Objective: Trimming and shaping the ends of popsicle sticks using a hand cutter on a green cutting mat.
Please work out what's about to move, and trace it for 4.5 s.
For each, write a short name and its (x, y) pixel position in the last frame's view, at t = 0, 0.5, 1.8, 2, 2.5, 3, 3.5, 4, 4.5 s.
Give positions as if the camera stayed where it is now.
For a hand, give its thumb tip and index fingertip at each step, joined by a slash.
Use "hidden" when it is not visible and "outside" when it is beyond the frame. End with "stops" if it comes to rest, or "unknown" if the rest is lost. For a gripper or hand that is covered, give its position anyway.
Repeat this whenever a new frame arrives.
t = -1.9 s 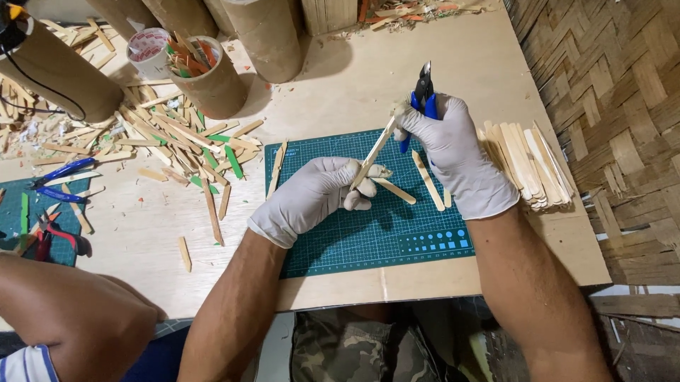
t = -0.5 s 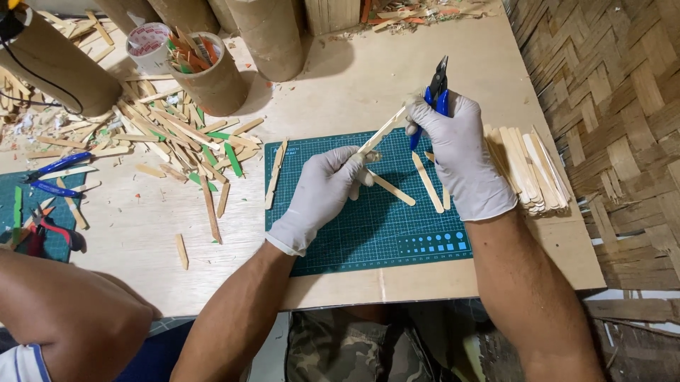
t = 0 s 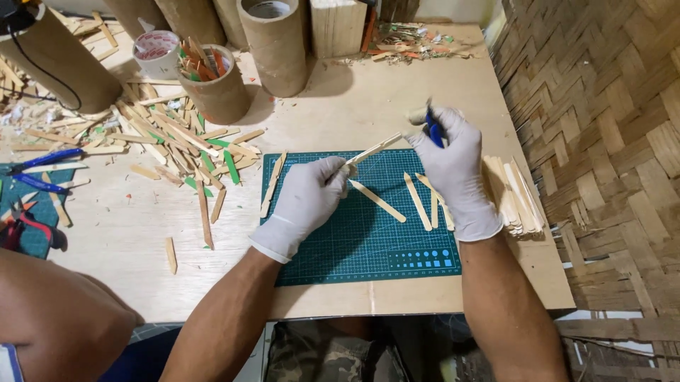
blue-handled flush cutter: (433, 126) (379, 170) (399, 148) (395, 146) (418, 133) (418, 131) (426, 127) (436, 128) (444, 124)
pointed wooden popsicle stick piece: (370, 152) (354, 174) (363, 147) (360, 148) (375, 163) (370, 163) (366, 156) (372, 141) (379, 139)
left hand: (347, 172)/(353, 168) (342, 185)/(347, 181) (365, 166)/(367, 158) (368, 166)/(369, 160) (375, 178)/(382, 179) (368, 181)/(368, 174) (366, 173)/(361, 152) (350, 159)/(348, 142) (355, 163)/(351, 135)
right hand: (402, 130)/(411, 116) (379, 175)/(373, 163) (356, 152)/(368, 140) (354, 155)/(366, 139) (383, 144)/(391, 133) (381, 146)/(392, 132) (384, 138)/(400, 125) (402, 125)/(417, 122) (406, 124)/(422, 118)

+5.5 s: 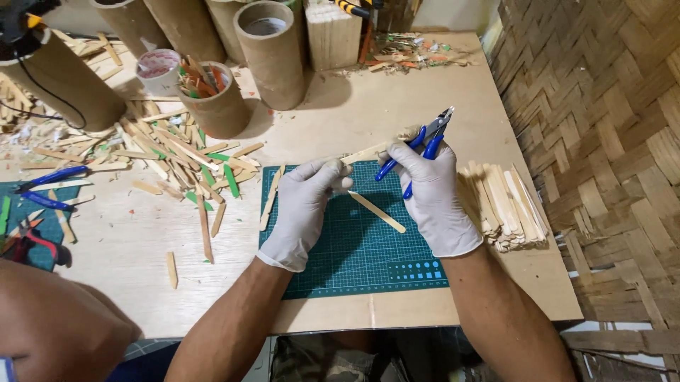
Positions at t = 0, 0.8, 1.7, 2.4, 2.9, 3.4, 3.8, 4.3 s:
blue-handled flush cutter: (428, 139) (419, 146) (364, 182) (372, 184) stops
pointed wooden popsicle stick piece: (367, 153) (352, 156) (323, 156) (327, 160) stops
right hand: (387, 142)/(402, 135) (376, 149)/(395, 135) (350, 199)/(353, 204) (353, 194)/(359, 199) (357, 193)/(364, 199) (355, 191)/(359, 191) (350, 189)/(359, 192) (355, 186)/(365, 198)

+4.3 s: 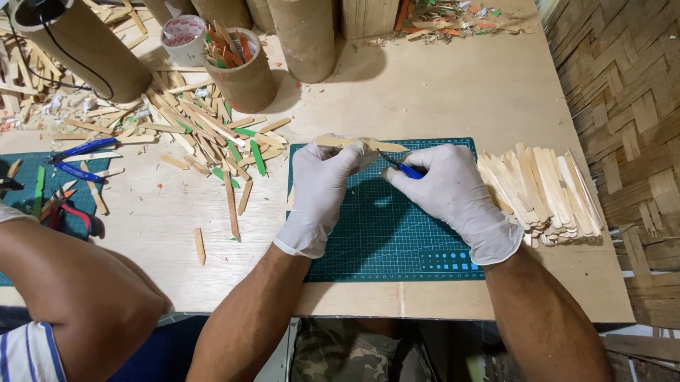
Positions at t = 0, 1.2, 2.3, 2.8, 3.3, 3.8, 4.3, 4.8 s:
blue-handled flush cutter: (405, 169) (412, 174) (419, 143) (438, 129) (461, 125) (465, 120) (460, 122) (459, 123)
pointed wooden popsicle stick piece: (360, 143) (348, 135) (371, 133) (377, 135) (412, 155) (409, 149) (406, 146) (399, 148)
left hand: (372, 148)/(370, 139) (360, 141)/(359, 135) (394, 146)/(389, 141) (389, 151)/(390, 138) (407, 175)/(416, 167) (399, 167)/(407, 157) (391, 163)/(398, 149) (380, 165)/(385, 163)
right hand: (389, 169)/(399, 182) (400, 185)/(396, 184) (382, 145)/(390, 152) (399, 136)/(404, 143) (421, 131)/(429, 132) (419, 128)/(422, 126) (407, 130)/(415, 124) (411, 131)/(417, 121)

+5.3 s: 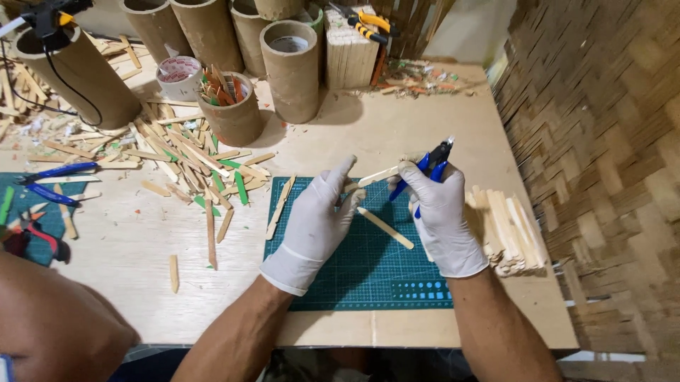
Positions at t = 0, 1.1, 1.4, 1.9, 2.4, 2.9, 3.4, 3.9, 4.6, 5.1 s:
blue-handled flush cutter: (433, 163) (441, 163) (436, 162) (436, 163) (426, 164) (430, 165) (411, 170) (388, 196) (396, 204) (394, 205)
pointed wooden popsicle stick piece: (372, 178) (375, 179) (370, 184) (369, 180) (367, 184) (366, 178) (334, 154) (347, 160) (364, 183) (362, 187)
left hand: (359, 192)/(353, 158) (364, 187)/(368, 177) (363, 191)/(365, 189) (361, 189)/(362, 174) (357, 186)/(362, 197) (359, 183)/(361, 190) (327, 162)/(329, 172) (339, 166)/(342, 170) (358, 182)/(358, 191) (362, 185)/(359, 193)
right hand: (396, 164)/(403, 158) (404, 159)/(409, 156) (397, 163)/(403, 158) (399, 162)/(406, 158) (386, 169)/(396, 158) (393, 164)/(402, 159) (406, 158)/(385, 153) (362, 208)/(370, 187) (379, 214)/(381, 201) (376, 212)/(382, 203)

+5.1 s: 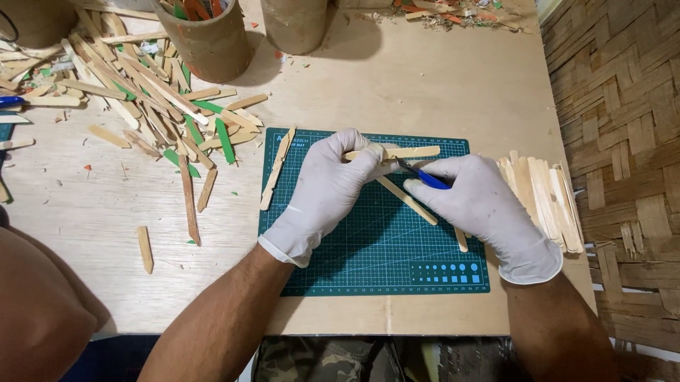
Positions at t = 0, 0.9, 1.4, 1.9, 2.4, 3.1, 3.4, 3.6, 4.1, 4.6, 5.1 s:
blue-handled flush cutter: (425, 176) (422, 178) (421, 178) (422, 174) (479, 131) (468, 142) (463, 139) (445, 149) (463, 151) (463, 149) (463, 144)
pointed wooden popsicle stick piece: (392, 154) (390, 155) (394, 156) (392, 153) (400, 151) (401, 146) (401, 130) (383, 135) (421, 159) (427, 160) (427, 151)
left hand: (393, 152)/(387, 162) (383, 152)/(382, 163) (386, 150)/(382, 163) (385, 147)/(382, 160) (404, 149)/(399, 163) (386, 152)/(376, 133) (408, 166)/(402, 147) (412, 157)/(407, 170) (432, 191)/(435, 179) (421, 192)/(424, 178) (425, 192)/(416, 167)
right hand: (403, 184)/(409, 172) (403, 182)/(410, 187) (404, 180)/(425, 203) (405, 183)/(420, 193) (438, 139)/(444, 146) (427, 155)/(441, 168) (415, 142)/(422, 154) (402, 151)/(406, 153) (412, 164)/(422, 168) (414, 166)/(425, 172) (419, 153)/(430, 165)

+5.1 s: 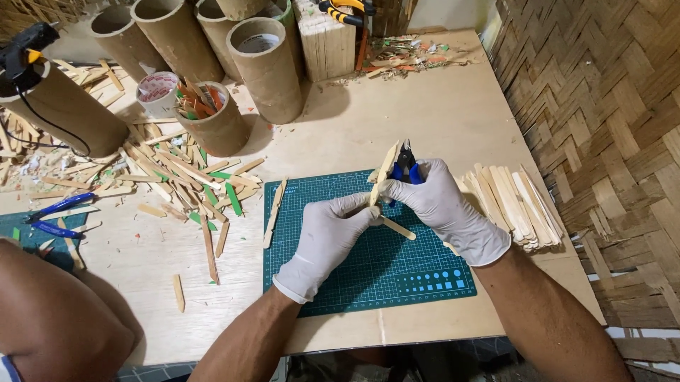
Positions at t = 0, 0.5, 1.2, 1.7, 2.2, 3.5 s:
blue-handled flush cutter: (405, 168) (404, 166) (417, 159) (419, 159) (415, 163) (447, 143)
pointed wooden popsicle stick piece: (381, 178) (376, 175) (389, 163) (390, 163) (387, 164) (377, 167)
left hand: (388, 212)/(380, 193) (372, 206)/(369, 188) (362, 192)/(367, 179) (364, 190)/(373, 181) (360, 184)/(368, 183) (348, 188)/(356, 188)
right hand: (371, 181)/(383, 189) (365, 185)/(375, 185) (377, 170)/(386, 173) (380, 172)/(386, 172) (374, 176)/(380, 170) (401, 149)/(409, 140)

